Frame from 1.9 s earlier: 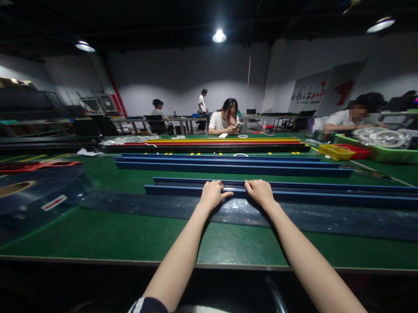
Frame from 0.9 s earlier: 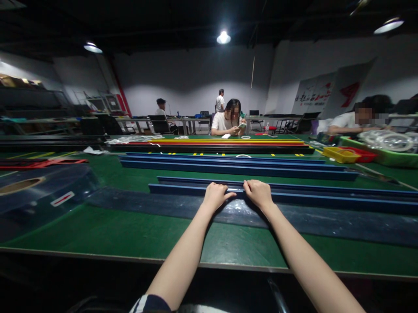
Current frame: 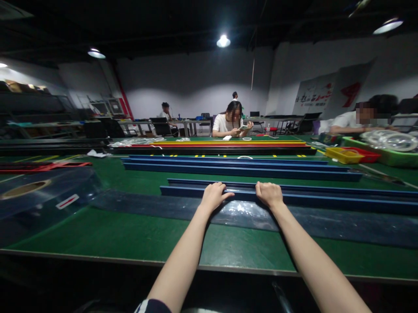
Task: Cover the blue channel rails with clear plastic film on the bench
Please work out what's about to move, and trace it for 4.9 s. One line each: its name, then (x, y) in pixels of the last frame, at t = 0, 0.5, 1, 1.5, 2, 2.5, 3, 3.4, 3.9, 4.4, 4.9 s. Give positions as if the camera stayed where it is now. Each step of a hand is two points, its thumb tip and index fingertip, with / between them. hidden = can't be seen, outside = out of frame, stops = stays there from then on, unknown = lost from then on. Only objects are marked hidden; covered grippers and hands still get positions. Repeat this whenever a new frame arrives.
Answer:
long blue channel rail: (290, 196) (294, 195) (295, 195) (299, 195) (304, 195) (304, 197) (307, 196) (304, 196) (300, 195) (310, 194) (312, 191)
left hand: (234, 194)/(226, 192) (234, 194)/(224, 195) (234, 194)/(224, 195) (236, 197)/(227, 194) (232, 194)/(222, 192) (232, 195)/(222, 193) (220, 193)/(211, 194) (209, 184)/(202, 193) (207, 180)/(205, 178) (256, 198)/(248, 182) (229, 192)/(227, 179)
right hand: (259, 183)/(261, 191) (262, 183)/(267, 191) (247, 183)/(250, 190) (258, 182)/(259, 188) (259, 181)/(262, 189) (245, 183)/(248, 190) (257, 184)/(261, 191) (253, 186)/(260, 194) (265, 181)/(268, 186) (263, 182)/(265, 187) (264, 180)/(265, 183)

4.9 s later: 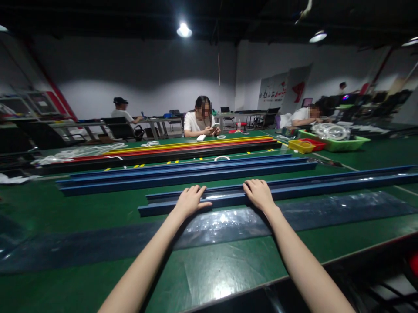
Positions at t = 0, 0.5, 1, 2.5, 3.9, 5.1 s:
long blue channel rail: (287, 189) (246, 192) (226, 196) (202, 175) (199, 169) (210, 173)
long blue channel rail: (193, 167) (193, 167) (193, 167) (193, 167) (193, 167) (200, 161)
left hand: (211, 203)/(207, 189) (157, 206)/(158, 192) (197, 200)/(194, 189) (164, 183)/(165, 176) (163, 181)/(166, 174) (186, 164)/(182, 162)
right hand: (244, 185)/(245, 186) (241, 185)/(242, 185) (219, 186)/(222, 187) (177, 180)/(183, 174) (180, 167)/(185, 171) (193, 163)/(199, 161)

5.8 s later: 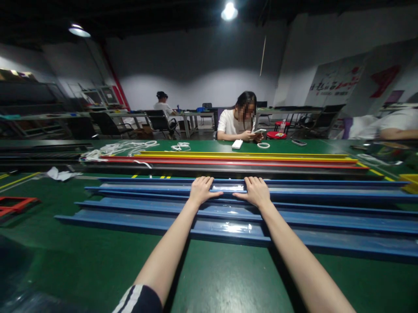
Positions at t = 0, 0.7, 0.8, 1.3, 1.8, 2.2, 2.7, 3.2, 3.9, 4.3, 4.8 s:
long blue channel rail: (242, 189) (251, 227) (259, 241) (293, 300) (297, 307) (277, 287) (271, 272) (256, 269) (215, 252) (207, 255) (192, 281)
left hand: (222, 193)/(214, 180) (248, 233)/(231, 201) (258, 255)/(237, 214) outside/(268, 265) (285, 311)/(253, 266) (260, 289)/(238, 247) (250, 269)/(233, 233) (224, 261)/(215, 228) (165, 241)/(165, 218) (165, 245)/(167, 230) (235, 286)/(230, 282)
right hand: (235, 193)/(246, 182) (271, 229)/(281, 202) (280, 243)/(290, 214) (326, 301)/(334, 264) (305, 298)/(312, 265) (277, 278)/(288, 251) (267, 264)/(282, 241) (243, 263)/(261, 239) (279, 269)/(282, 238) (277, 267)/(281, 238) (270, 272)/(274, 237)

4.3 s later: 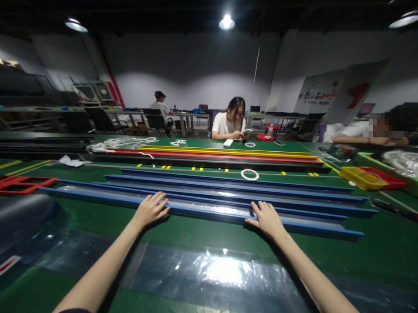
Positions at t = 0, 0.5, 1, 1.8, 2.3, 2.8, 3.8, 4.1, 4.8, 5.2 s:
long blue channel rail: (199, 208) (191, 211) (188, 222) (195, 232) (195, 232) (195, 232) (199, 222) (203, 230) (204, 236) (202, 236)
clear plastic film strip: (243, 274) (243, 274) (243, 274) (251, 266) (248, 248) (242, 225) (239, 217) (240, 223) stops
left hand: (169, 207)/(170, 198) (216, 222)/(213, 224) (236, 266)/(230, 243) (231, 250)/(224, 244) (223, 234)/(225, 228) (216, 217)/(216, 212) (234, 219)/(234, 212) (233, 226)/(233, 221) (232, 230)/(239, 219) (231, 228)/(234, 218)
right hand: (245, 218)/(251, 203) (239, 218)/(246, 201) (258, 230)/(256, 214) (284, 262)/(276, 248) (295, 247)/(283, 240) (281, 229)/(274, 220) (276, 226)/(268, 216) (281, 235)/(271, 227) (271, 237)/(264, 233) (285, 241)/(283, 235)

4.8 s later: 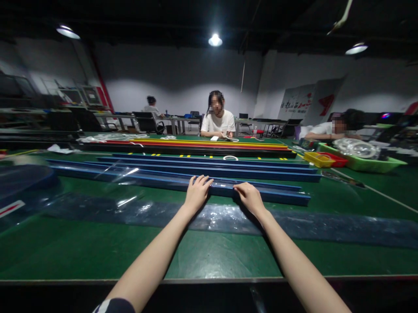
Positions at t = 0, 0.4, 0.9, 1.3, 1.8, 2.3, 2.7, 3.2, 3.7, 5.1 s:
long blue channel rail: (183, 182) (181, 182) (180, 182) (180, 182) (179, 181) (178, 181) (176, 180) (172, 178) (180, 177) (180, 178)
left hand: (208, 187)/(214, 181) (208, 187)/(212, 182) (218, 193)/(222, 184) (219, 193)/(222, 185) (216, 191)/(216, 185) (213, 187)/(210, 184) (217, 189)/(217, 182) (247, 191)/(252, 185) (275, 197)/(277, 190) (268, 188)/(264, 192)
right hand: (237, 189)/(233, 189) (248, 192)/(248, 189) (259, 192)/(256, 193) (256, 192)/(253, 189) (307, 193)/(319, 199) (309, 194)/(320, 195) (300, 189)/(308, 194) (311, 194)/(323, 186) (300, 199)/(291, 187) (290, 187)/(288, 191)

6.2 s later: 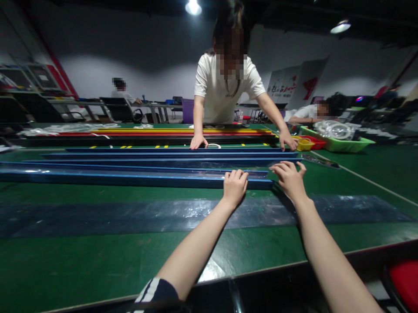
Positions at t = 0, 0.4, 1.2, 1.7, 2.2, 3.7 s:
right hand: (275, 173)/(269, 170) (266, 180)/(263, 176) (265, 182)/(255, 178) (266, 183)/(263, 179) stops

